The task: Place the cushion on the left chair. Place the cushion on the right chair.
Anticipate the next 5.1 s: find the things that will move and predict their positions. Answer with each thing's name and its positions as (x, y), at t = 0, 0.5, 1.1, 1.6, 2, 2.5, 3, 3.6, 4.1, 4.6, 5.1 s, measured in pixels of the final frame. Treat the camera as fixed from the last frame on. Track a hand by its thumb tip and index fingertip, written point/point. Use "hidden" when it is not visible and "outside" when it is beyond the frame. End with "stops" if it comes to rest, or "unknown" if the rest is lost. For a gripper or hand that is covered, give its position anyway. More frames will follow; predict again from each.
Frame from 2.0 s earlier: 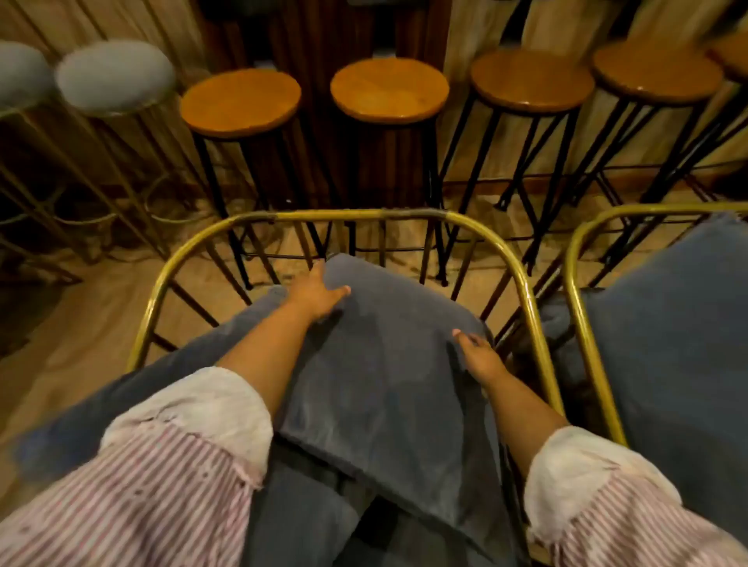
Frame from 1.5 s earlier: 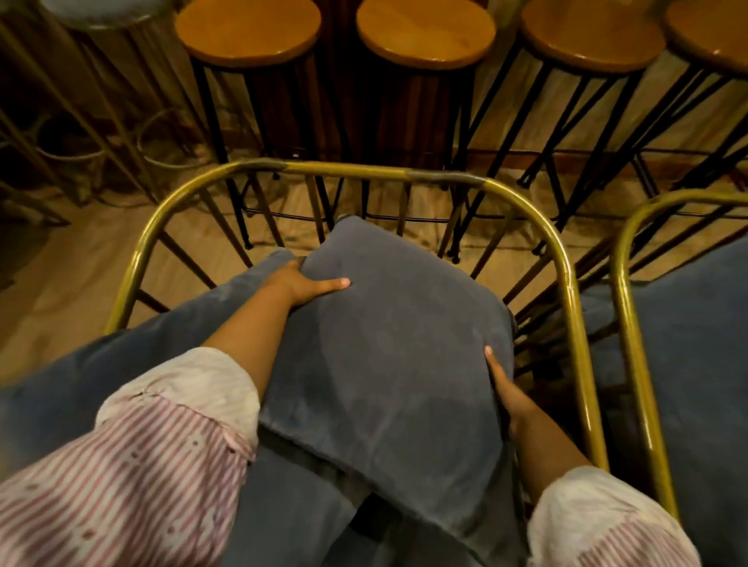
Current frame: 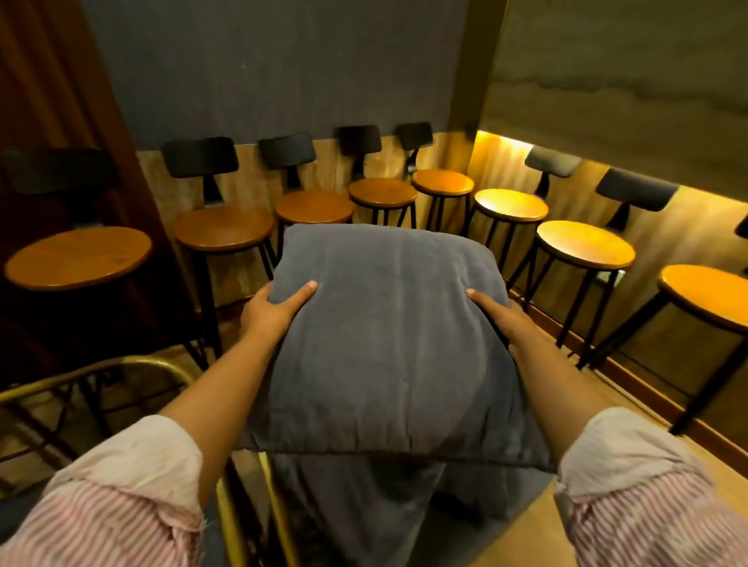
grey velvet cushion: (392, 339) (417, 352) (409, 343) (437, 316) stops
left hand: (317, 276)/(286, 278) (404, 328)/(369, 305) (388, 337)/(366, 316) (84, 544)/(74, 501) outside outside outside outside outside outside (350, 418)/(327, 376)
right hand: (467, 285)/(492, 289) (458, 308)/(486, 303) (446, 318)/(456, 306) (179, 463)/(204, 436) outside outside outside outside outside outside (418, 407)/(424, 373)

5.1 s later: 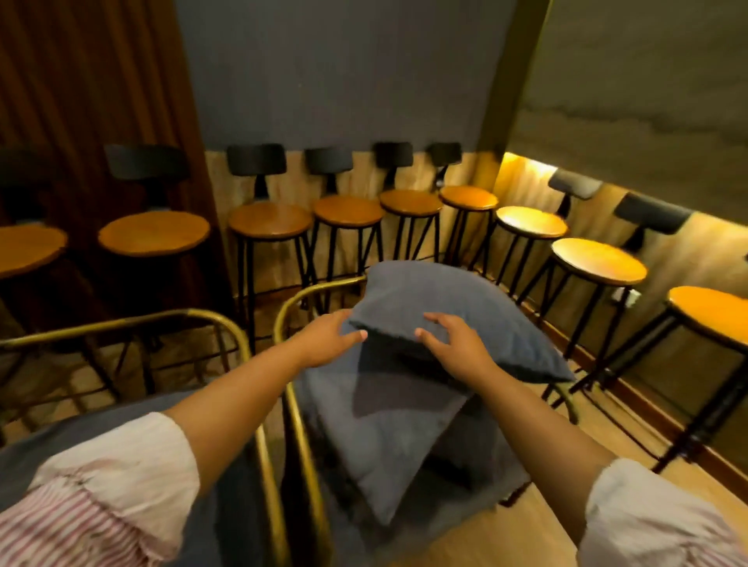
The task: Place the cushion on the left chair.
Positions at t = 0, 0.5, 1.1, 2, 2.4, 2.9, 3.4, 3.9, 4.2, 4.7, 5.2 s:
grey velvet cushion: (456, 316) (436, 322) (423, 357) (390, 312) (273, 363) (35, 429) (51, 353) (93, 328) (102, 366) (96, 373) (84, 370)
left hand: (367, 331)/(352, 309) (445, 288)/(421, 274) (407, 270)/(369, 280) (373, 238)/(324, 247) (176, 310)/(104, 330) outside outside outside outside outside (20, 396)/(16, 394)
right hand: (417, 332)/(424, 315) (497, 292)/(505, 295) (486, 287)/(499, 314) (501, 248)/(499, 256) (386, 281)/(386, 283) (116, 318)/(163, 318) (75, 310)/(123, 307) (106, 292)/(160, 295) (133, 333)/(170, 333) (139, 350)/(171, 354) (130, 377)/(164, 360)

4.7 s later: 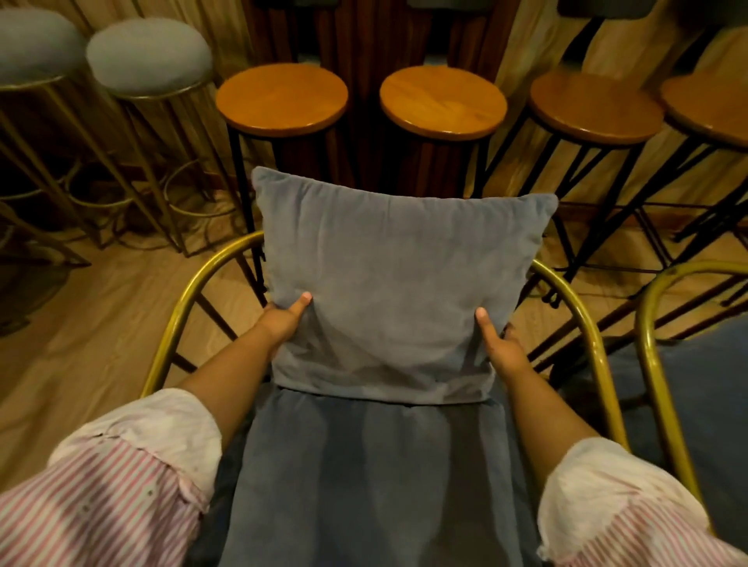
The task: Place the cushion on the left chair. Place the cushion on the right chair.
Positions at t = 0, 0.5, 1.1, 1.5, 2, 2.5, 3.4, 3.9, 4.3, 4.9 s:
grey velvet cushion: (707, 403) (707, 403) (707, 403) (707, 403) (735, 472) (715, 475) outside outside outside (421, 559)
left hand: (311, 292)/(289, 298) (477, 448)/(425, 395) outside outside outside/(747, 475) (734, 471)/(640, 465) outside outside outside outside
right hand: (478, 306)/(493, 312) (601, 448)/(615, 406) outside outside outside outside outside outside outside (526, 544)/(549, 472)

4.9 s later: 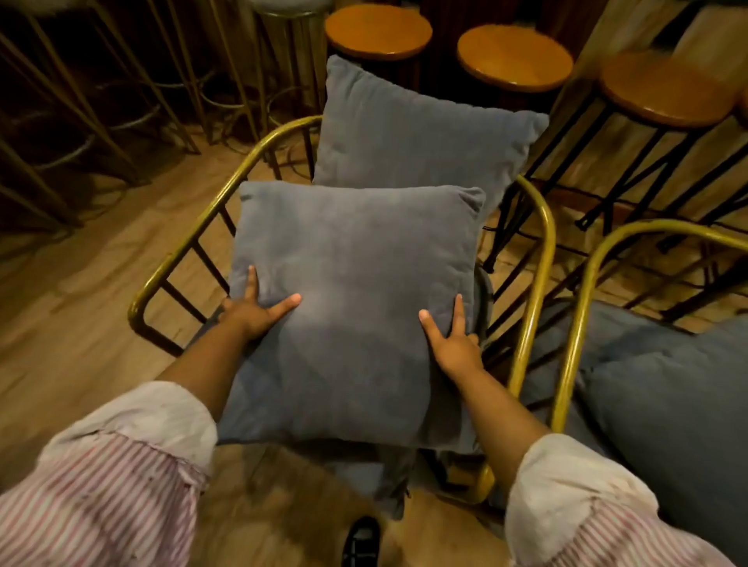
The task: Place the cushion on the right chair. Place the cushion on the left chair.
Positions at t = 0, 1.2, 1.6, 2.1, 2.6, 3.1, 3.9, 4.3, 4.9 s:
grey velvet cushion: (356, 310) (337, 300) (337, 300) (337, 300) (337, 300) (337, 300) (337, 300) (337, 300) (357, 315)
grey velvet cushion: (678, 421) (678, 421) (670, 445) (683, 447) (656, 466) (688, 489) outside stops
left hand: (303, 294)/(245, 266) outside (735, 407)/(684, 370) (722, 388)/(664, 356) (712, 423)/(631, 410) (695, 451)/(639, 396) (699, 496)/(653, 446) (502, 374)/(461, 333) (272, 255)/(246, 271)
right hand: (423, 310)/(463, 294) outside outside outside outside outside outside (579, 382)/(571, 372) (405, 273)/(461, 251)

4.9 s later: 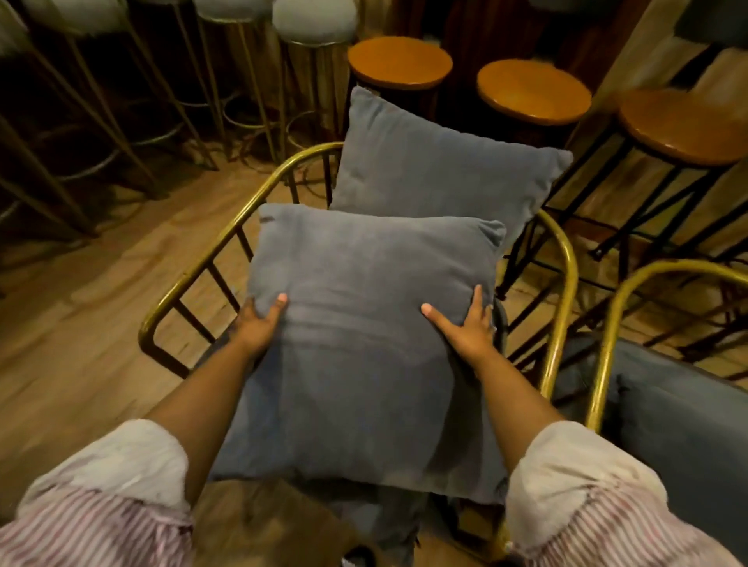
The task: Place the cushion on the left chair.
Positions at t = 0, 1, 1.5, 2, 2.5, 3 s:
grey velvet cushion: (368, 345) (497, 375) outside outside outside outside
left hand: (287, 285)/(259, 297) (406, 256)/(349, 276) outside/(632, 395) outside outside outside/(690, 300)
right hand: (423, 308)/(479, 286) outside/(716, 368) outside outside outside outside

